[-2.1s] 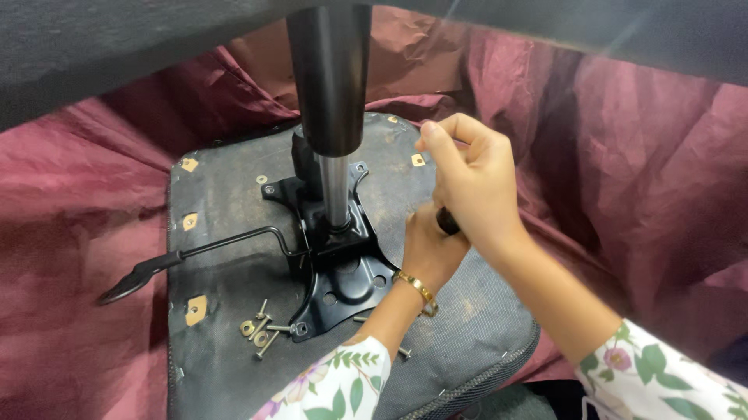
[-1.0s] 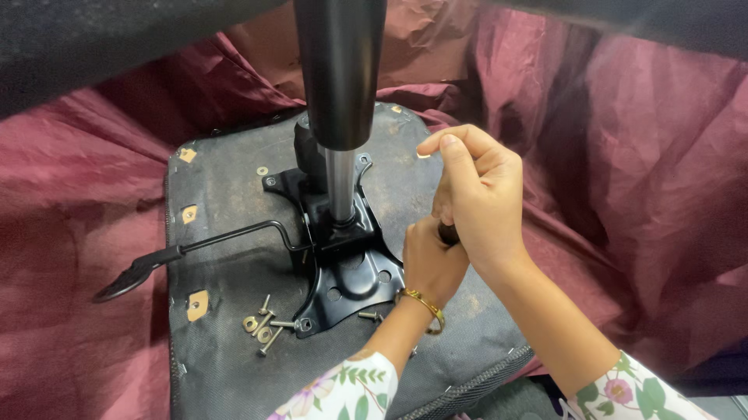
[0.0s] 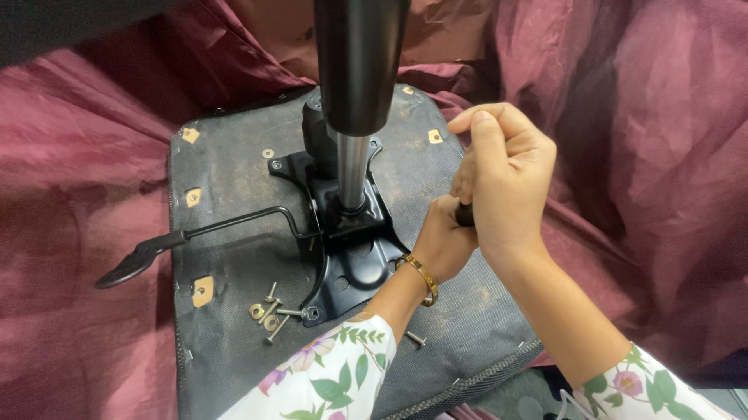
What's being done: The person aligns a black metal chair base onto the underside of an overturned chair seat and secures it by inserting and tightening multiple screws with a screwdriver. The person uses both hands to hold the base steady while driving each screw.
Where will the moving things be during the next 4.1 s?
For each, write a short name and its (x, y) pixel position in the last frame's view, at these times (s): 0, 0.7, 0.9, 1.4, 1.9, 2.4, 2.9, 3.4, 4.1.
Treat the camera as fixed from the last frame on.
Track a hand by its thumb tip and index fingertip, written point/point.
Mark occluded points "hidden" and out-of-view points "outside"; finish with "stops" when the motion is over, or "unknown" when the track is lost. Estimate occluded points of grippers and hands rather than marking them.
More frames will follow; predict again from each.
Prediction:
black-handled screwdriver: (465, 215) (466, 218) (471, 215) (475, 204) (477, 206) (477, 206) (475, 209) (485, 230) (480, 223)
left hand: (486, 224)/(485, 232) (492, 228)/(490, 232) (496, 240)/(478, 236) (503, 213)/(479, 198) (502, 203)/(491, 184) (507, 203)/(494, 207) (500, 207)/(491, 208) (398, 267)/(403, 241) (429, 287)/(415, 272)
right hand: (482, 112)/(456, 133) (483, 126)/(461, 146) (471, 141)/(454, 164) (458, 136)/(449, 139) (460, 149)/(457, 155) (467, 144)/(462, 151) (464, 151)/(465, 158) (480, 224)/(492, 195) (472, 204)/(510, 187)

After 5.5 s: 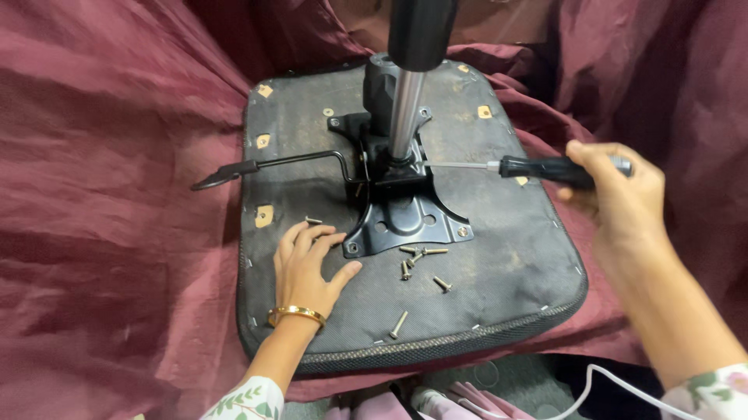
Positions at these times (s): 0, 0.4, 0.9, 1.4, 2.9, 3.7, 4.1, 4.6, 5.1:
black-handled screwdriver: (532, 168) (493, 198) (472, 205) (458, 188) stops
silver bolt: (333, 248) (333, 248) (333, 248) (333, 248) (333, 248) (333, 248) (340, 248) (347, 247) (355, 246)
left hand: (357, 266)/(340, 239) (357, 268)/(339, 241) (360, 260)/(339, 241) (358, 254)/(338, 242) (302, 251)/(307, 224) (318, 229)/(300, 214) (342, 235)/(337, 232) (355, 249)/(359, 234) (358, 249)/(356, 240)
right hand: (577, 147)/(576, 156) (517, 203)/(522, 202) (478, 227)/(495, 206) (451, 220)/(458, 208) stops

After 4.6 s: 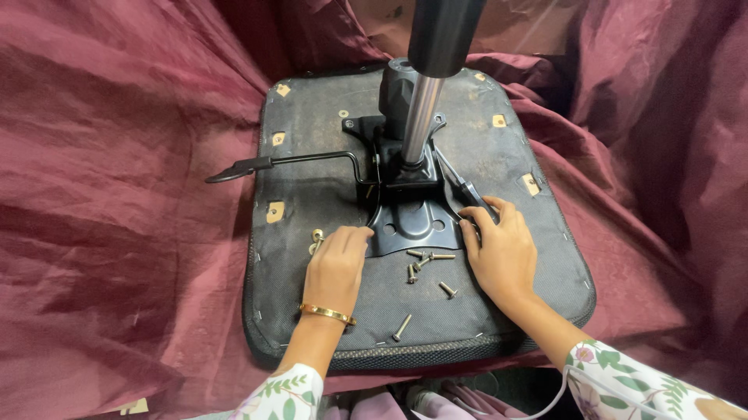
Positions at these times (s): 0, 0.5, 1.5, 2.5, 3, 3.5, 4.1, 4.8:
silver screw: (443, 257) (443, 257) (443, 257) (443, 257) hidden hidden (366, 240) (360, 237)
silver bolt: (353, 246) (363, 245) (366, 238) (342, 242) (330, 244) hidden hidden hidden
left hand: (363, 247)/(368, 232) (366, 247)/(365, 238) (367, 248)/(368, 230) (351, 238)/(352, 222) (455, 268)/(458, 258) (379, 232)/(378, 222) (367, 240)/(366, 227) (365, 238)/(364, 231)

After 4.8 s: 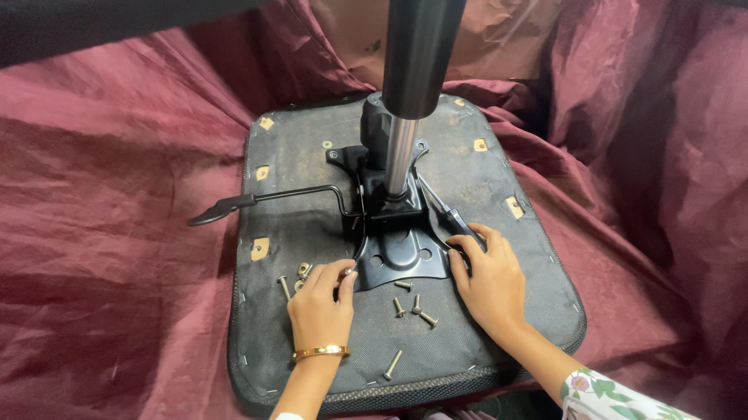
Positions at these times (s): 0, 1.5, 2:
black-handled screwdriver: (455, 219) (543, 194) (425, 222)
left hand: (352, 273)/(351, 266) (357, 285)/(332, 248) (352, 283)/(335, 252)
right hand: (452, 253)/(453, 242) (576, 194)/(626, 181) (437, 197)/(473, 169)

